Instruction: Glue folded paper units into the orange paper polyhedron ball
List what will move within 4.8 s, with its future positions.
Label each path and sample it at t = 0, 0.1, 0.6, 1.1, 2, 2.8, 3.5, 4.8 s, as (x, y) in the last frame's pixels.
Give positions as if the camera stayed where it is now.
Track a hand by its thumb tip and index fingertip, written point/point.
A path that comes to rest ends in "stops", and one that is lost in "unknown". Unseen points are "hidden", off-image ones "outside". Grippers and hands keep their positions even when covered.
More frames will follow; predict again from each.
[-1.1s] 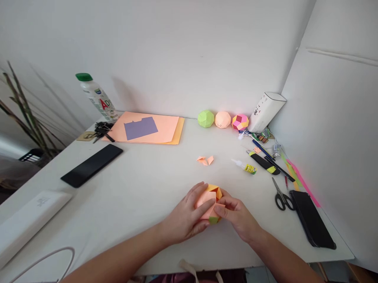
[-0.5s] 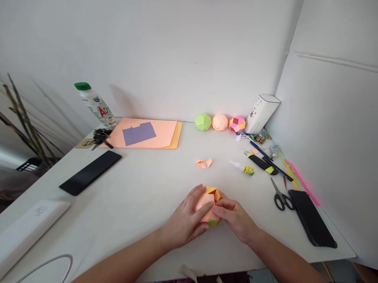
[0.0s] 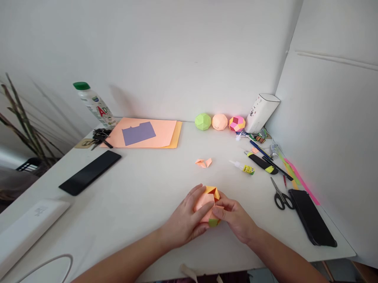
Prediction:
right hand: (213, 208)/(212, 214) (212, 208)/(212, 213) (214, 204)/(213, 215) (213, 206)/(209, 213) (212, 207)/(211, 216) (212, 209)/(216, 219) (211, 208)/(206, 212) (212, 204)/(218, 219)

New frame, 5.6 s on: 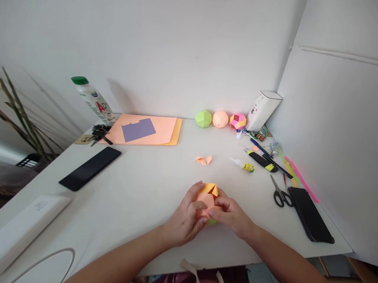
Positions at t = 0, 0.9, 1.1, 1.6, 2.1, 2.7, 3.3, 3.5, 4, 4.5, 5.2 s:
orange, peach and green paper polyhedron ball: (208, 204) (208, 203) (208, 203) (209, 204) (210, 207) (213, 208) (212, 207) (211, 207) (205, 199) (205, 199) (202, 193)
left hand: (204, 215)/(208, 207) (213, 224)/(208, 190) (213, 224)/(208, 192) (213, 223)/(209, 193) (212, 228)/(211, 195) (215, 235)/(215, 200) (213, 230)/(212, 195) (212, 228)/(209, 190) (195, 198)/(201, 178) (193, 183)/(209, 182) (199, 199)/(197, 173)
right hand: (207, 209)/(212, 217) (206, 212)/(208, 217) (206, 212)/(209, 216) (205, 214)/(207, 216) (211, 202)/(208, 211) (212, 205)/(211, 211) (216, 197)/(213, 211) (221, 190)/(208, 199) (226, 190)/(210, 188) (219, 201)/(218, 212) (225, 195)/(220, 197)

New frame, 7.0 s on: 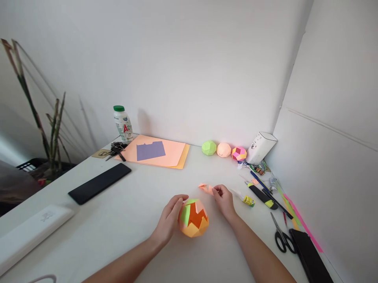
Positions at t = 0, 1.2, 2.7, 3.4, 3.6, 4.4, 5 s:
folded peach paper unit: (211, 190) (213, 270) (211, 261) (211, 263) stops
small glue bottle with yellow-green label: (246, 199) (242, 196) (235, 237) (235, 241) (236, 244) stops
left hand: (183, 197)/(189, 199) (219, 275)/outside (219, 262)/(213, 275) (219, 263)/(212, 278) (219, 264)/(211, 277) (218, 265)/(214, 281) (218, 267)/(216, 282)
right hand: (214, 188)/(213, 191) (244, 206)/(242, 195) (241, 241)/(232, 231) (243, 254)/(232, 234) (242, 257)/(233, 237) (244, 264)/(233, 238) (244, 265)/(233, 237)

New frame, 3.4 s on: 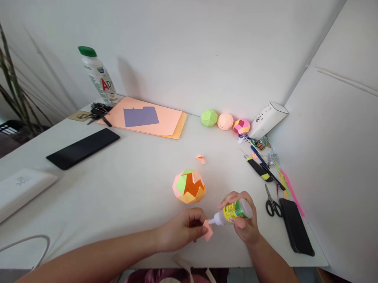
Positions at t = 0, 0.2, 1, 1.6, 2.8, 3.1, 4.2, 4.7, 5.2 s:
folded peach paper unit: (208, 230) (208, 231) (208, 231) (208, 233) (209, 230) (208, 233) (179, 167) (181, 171) (182, 170)
small glue bottle with yellow-green label: (233, 211) (235, 214) (236, 217) (234, 217) (246, 204) (241, 196) (202, 160) (198, 160) (198, 161)
left hand: (216, 229)/(207, 237) (215, 229)/(206, 237) (214, 230)/(209, 240) (214, 231)/(210, 242) (211, 235)/(214, 239) (208, 236)/(214, 242) (175, 160)/(183, 170) (178, 163)/(185, 174) (179, 164)/(187, 173)
right hand: (242, 226)/(232, 205) (241, 228)/(232, 208) (243, 235)/(232, 210) (243, 236)/(232, 209) (269, 200)/(244, 196) (260, 185)/(239, 188) (201, 154)/(201, 156) (193, 158)/(199, 160) (191, 159)/(201, 163)

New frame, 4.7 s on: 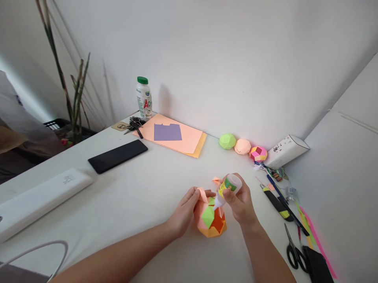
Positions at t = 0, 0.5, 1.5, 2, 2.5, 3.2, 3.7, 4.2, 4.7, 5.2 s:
orange, peach and green paper polyhedron ball: (210, 218) (210, 218) (214, 226) (213, 226) (211, 224) (213, 225) (212, 228) stops
folded peach paper unit: (203, 195) (203, 195) (207, 199) (207, 198) (198, 189) (203, 193) (203, 196) stops
left hand: (201, 187)/(206, 199) (201, 187)/(207, 199) (206, 193)/(209, 205) (206, 192)/(208, 204) (203, 189)/(200, 194) (209, 221)/(211, 195) (208, 220)/(215, 209) (208, 220)/(216, 206) (209, 220)/(218, 207) (209, 218)/(219, 204)
right hand: (223, 188)/(225, 188) (221, 188)/(226, 192) (217, 193)/(227, 196) (219, 182)/(219, 186) (220, 177)/(218, 184) (221, 178)/(220, 183) (219, 181)/(218, 185) (222, 181)/(221, 186) (217, 189)/(220, 190) (216, 194)/(219, 192)

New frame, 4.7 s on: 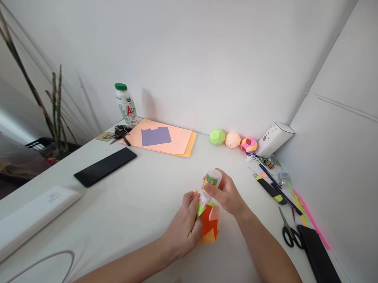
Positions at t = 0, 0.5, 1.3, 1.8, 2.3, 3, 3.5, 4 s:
small glue bottle with yellow-green label: (210, 186) (210, 186) (209, 189) (209, 188) (210, 188) (211, 189) (216, 184) (221, 189)
left hand: (202, 214)/(211, 200) (202, 213)/(211, 198) (202, 214)/(211, 200) (202, 214)/(211, 200) (200, 213)/(210, 198) (201, 212)/(210, 200) (200, 212)/(207, 195) (200, 210)/(207, 189)
right hand: (203, 184)/(208, 184) (201, 188)/(207, 186) (200, 191)/(209, 189) (201, 189)/(208, 189) (198, 194)/(210, 189) (201, 191)/(210, 188) (210, 182)/(215, 183) (220, 170)/(212, 188)

